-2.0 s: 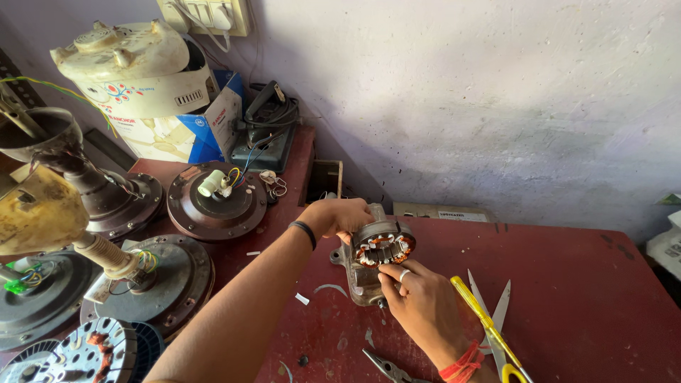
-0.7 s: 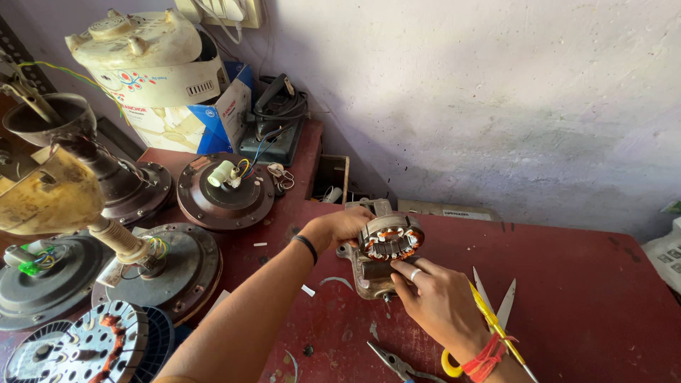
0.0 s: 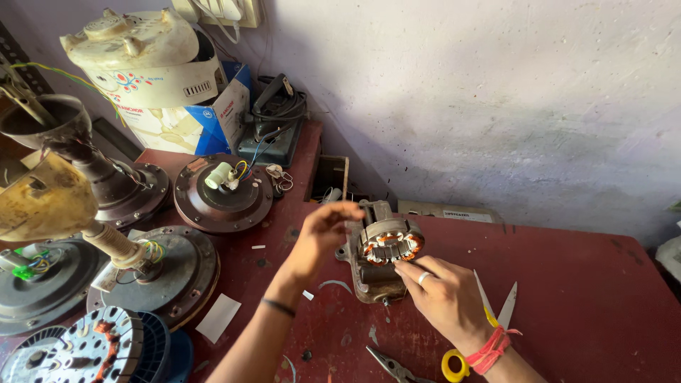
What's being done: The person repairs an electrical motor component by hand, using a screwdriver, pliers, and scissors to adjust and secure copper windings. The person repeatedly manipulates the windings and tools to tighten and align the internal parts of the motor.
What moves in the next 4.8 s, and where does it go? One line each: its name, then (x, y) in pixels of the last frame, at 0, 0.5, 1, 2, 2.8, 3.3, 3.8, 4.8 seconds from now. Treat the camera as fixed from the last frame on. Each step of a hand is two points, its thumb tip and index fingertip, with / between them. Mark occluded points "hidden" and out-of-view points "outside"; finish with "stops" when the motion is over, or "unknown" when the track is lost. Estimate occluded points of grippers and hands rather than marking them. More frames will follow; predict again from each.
yellow-handled screwdriver: (492, 318) hidden hidden (492, 324) (507, 255) (387, 155) (352, 178) (365, 171)
left hand: (352, 242)/(363, 212) (394, 265)/(389, 236) (390, 262)/(387, 233) (396, 266)/(388, 234) stops
right hand: (402, 273)/(400, 262) (416, 258)/(418, 244) (397, 259)/(395, 215) (497, 367)/(489, 348) (510, 281)/(517, 284) (390, 186)/(391, 177) (371, 210)/(370, 194) (374, 205)/(368, 185)

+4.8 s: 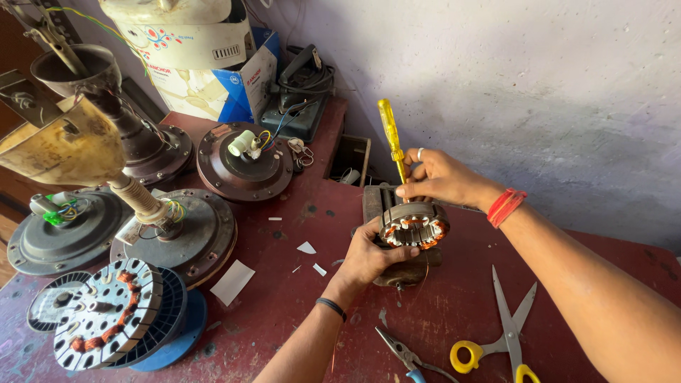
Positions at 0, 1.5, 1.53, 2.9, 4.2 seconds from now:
yellow-handled screwdriver: (398, 155) (406, 174) (406, 176) (487, 279) (478, 295)
right hand: (400, 192)/(395, 171) (408, 201)/(408, 186) (408, 201)/(408, 187) (480, 300)/(491, 288) (434, 254)/(442, 213)

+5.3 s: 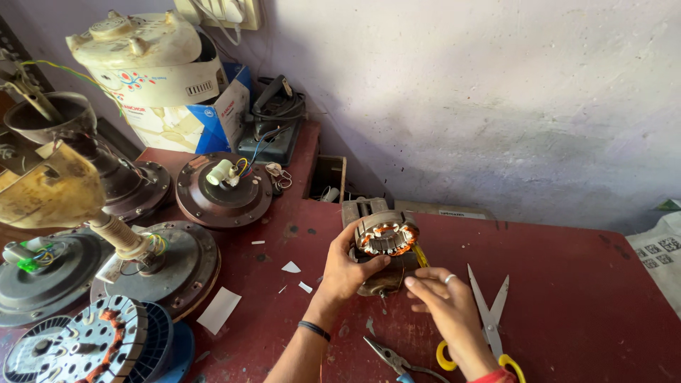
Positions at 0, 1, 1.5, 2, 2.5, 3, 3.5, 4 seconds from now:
thin copper wire strand: (404, 277) (404, 284) (405, 298) (405, 307) (405, 318) (408, 315) (393, 332) (389, 325)
left hand: (389, 261)/(378, 224) (389, 258)/(385, 237) (390, 261)/(385, 231) (390, 261)/(384, 227) (388, 327)/(402, 312) (367, 281)/(366, 258) (333, 207)/(357, 220) (375, 202)/(381, 227)
right hand: (412, 282)/(416, 277) (405, 301)/(400, 309) (407, 331)/(405, 336) unknown

